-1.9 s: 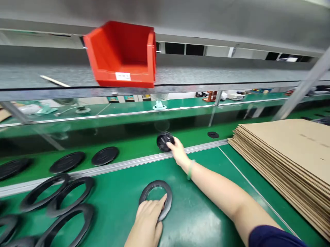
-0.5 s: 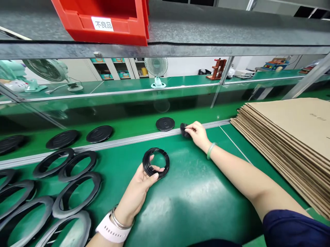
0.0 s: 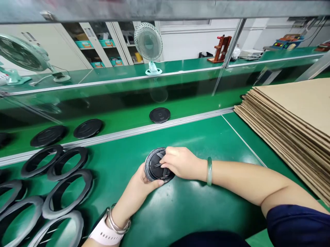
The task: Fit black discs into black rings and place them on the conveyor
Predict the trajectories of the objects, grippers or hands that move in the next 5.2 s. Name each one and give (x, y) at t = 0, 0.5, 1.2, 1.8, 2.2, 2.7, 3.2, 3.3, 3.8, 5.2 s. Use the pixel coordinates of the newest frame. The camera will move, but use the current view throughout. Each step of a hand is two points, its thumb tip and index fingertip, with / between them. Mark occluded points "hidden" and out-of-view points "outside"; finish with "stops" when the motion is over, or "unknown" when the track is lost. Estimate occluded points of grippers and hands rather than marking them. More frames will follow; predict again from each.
black plastic ring: (159, 166) (160, 165) (160, 166) (159, 164) (160, 164) (160, 164) (158, 164) (159, 164) (160, 164) (112, 121)
black plastic disc: (160, 165) (162, 162) (162, 163) (162, 161) (161, 162) (161, 163) (158, 163) (159, 164) (160, 164) (112, 121)
left hand: (164, 180)/(157, 160) (165, 179)/(156, 163) (166, 179)/(156, 166) (165, 178)/(154, 165) (165, 179)/(154, 166) (165, 179)/(154, 165) (163, 175)/(150, 161) (162, 176)/(150, 161) (163, 176)/(151, 159) (155, 178)/(156, 166)
right hand: (162, 166)/(162, 164) (165, 165)/(166, 168) (163, 168)/(165, 168) (164, 169)/(157, 157) (166, 167)/(157, 158) (165, 168)/(157, 157) (163, 150)/(162, 150) (163, 152)/(164, 151) (159, 167)/(160, 152) (144, 131)/(149, 119)

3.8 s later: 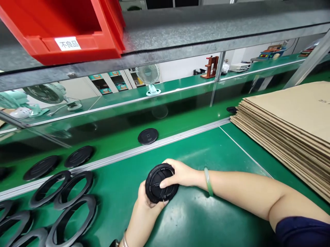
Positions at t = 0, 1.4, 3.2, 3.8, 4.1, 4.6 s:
black plastic ring: (162, 183) (115, 145) stops
black plastic disc: (162, 183) (115, 145) stops
black plastic ring: (72, 222) (72, 222) (157, 185) (163, 187) (164, 183) (161, 184)
black plastic disc: (232, 110) (232, 110) hidden (200, 119) (195, 120) (178, 176)
left hand: (166, 196)/(153, 178) (158, 200)/(158, 186) (145, 185)/(149, 182) (152, 186)/(159, 190) (157, 191)/(159, 185) (162, 203)/(158, 190)
right hand: (160, 187)/(162, 171) (146, 149)/(150, 136) (223, 107)/(224, 112) (197, 119)/(199, 116) (193, 120)/(196, 115) (178, 169)/(174, 164)

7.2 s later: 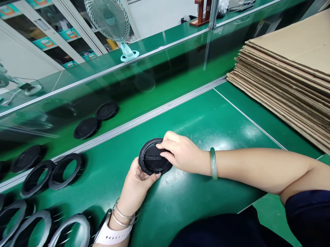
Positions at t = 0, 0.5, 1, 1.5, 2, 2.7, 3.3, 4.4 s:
left hand: (162, 171)/(151, 155) (161, 171)/(150, 155) (163, 171)/(150, 156) (165, 172)/(151, 158) (166, 172)/(153, 158) (168, 173)/(154, 161) (168, 173)/(155, 161) (168, 173)/(155, 159)
right hand: (163, 153)/(158, 149) (162, 157)/(159, 152) (158, 162)/(157, 157) (159, 159)/(157, 160) (158, 161)/(158, 163) (160, 162)/(159, 164) (160, 160)/(161, 163) (161, 160)/(162, 161)

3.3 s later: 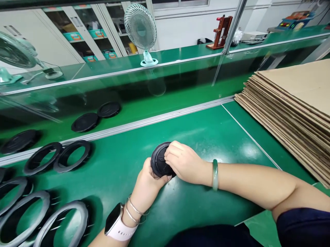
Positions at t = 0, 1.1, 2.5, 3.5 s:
black plastic ring: (165, 161) (166, 160) (164, 159) (168, 152)
black plastic disc: (165, 161) (166, 161) (164, 159) (168, 152)
left hand: (172, 175)/(161, 161) (172, 175)/(161, 159) (168, 173)/(157, 155) (169, 167)/(160, 155)
right hand: (168, 161)/(167, 164) (168, 161)/(168, 162) (169, 149)/(173, 145) (170, 148)/(168, 141)

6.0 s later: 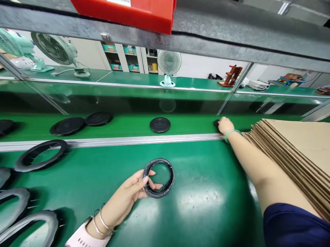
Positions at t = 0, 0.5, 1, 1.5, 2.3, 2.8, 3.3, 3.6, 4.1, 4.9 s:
black plastic ring: (158, 178) (153, 170) (152, 171) (156, 175) (161, 183) (163, 188) (163, 189) (164, 190) (164, 190) (163, 185)
black plastic disc: (218, 124) (186, 150) (175, 167) (176, 172) (169, 183) (170, 188) (170, 190) (171, 191) (171, 192) (167, 187)
left hand: (149, 177)/(155, 174) (148, 177)/(154, 171) (152, 181)/(152, 175) (156, 190)/(155, 181) (161, 197)/(161, 177) (161, 202)/(161, 184) (160, 203)/(159, 186) (162, 205)/(160, 188) (163, 204)/(160, 191) (161, 202)/(160, 186)
right hand: (221, 121)/(220, 122) (187, 145)/(186, 143) (177, 172)/(174, 156) (175, 179)/(172, 160) (174, 183)/(162, 170) (172, 181)/(163, 181) (171, 184)/(165, 187) (171, 186)/(164, 188) (173, 185)/(164, 185) (169, 190)/(171, 191)

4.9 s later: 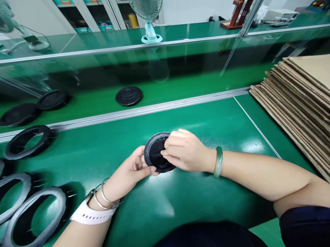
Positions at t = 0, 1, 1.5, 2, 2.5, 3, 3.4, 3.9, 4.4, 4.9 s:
black plastic ring: (161, 152) (164, 152) (164, 151) (163, 151) (163, 151) (161, 148) (161, 148) (166, 141) (170, 85) (170, 85)
black plastic disc: (161, 153) (164, 152) (164, 152) (163, 152) (163, 151) (161, 148) (161, 148) (166, 141) (170, 84) (170, 84)
left hand: (158, 167)/(156, 153) (160, 167)/(156, 155) (161, 169)/(157, 156) (162, 166)/(157, 153) (162, 165)/(157, 154) (160, 162)/(153, 148) (159, 162)/(154, 149) (160, 160)/(154, 143) (165, 168)/(164, 149) (134, 170)/(138, 155)
right hand: (164, 156)/(167, 156) (166, 155)/(171, 158) (167, 155)/(171, 157) (167, 154)/(163, 151) (164, 154)/(158, 148) (166, 135)/(164, 130) (162, 141)/(167, 136) (161, 138)/(164, 125) (165, 108)/(167, 96) (144, 138)/(143, 124)

